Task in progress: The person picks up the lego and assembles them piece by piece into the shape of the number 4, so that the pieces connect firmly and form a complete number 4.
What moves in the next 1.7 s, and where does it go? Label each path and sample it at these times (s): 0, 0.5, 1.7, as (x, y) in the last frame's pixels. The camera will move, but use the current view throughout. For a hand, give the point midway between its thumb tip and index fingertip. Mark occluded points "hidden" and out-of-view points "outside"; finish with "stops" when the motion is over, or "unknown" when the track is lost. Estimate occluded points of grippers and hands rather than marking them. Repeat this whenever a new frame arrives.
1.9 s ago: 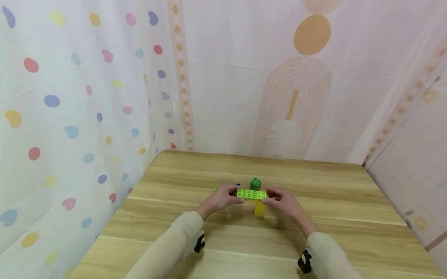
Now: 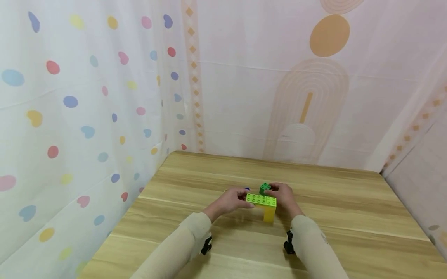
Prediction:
dark green square brick: (265, 189) (272, 184) (275, 194)
right hand: (255, 187) (263, 182) (265, 190)

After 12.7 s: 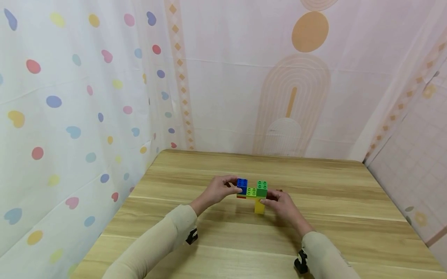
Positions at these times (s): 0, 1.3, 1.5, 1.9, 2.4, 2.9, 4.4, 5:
left hand: (231, 185) (231, 184) (231, 184) (231, 179) (226, 172) (226, 176) (232, 187) (231, 187)
right hand: (249, 196) (249, 197) (249, 197) (249, 197) (249, 197) (249, 197) (271, 187) (274, 188)

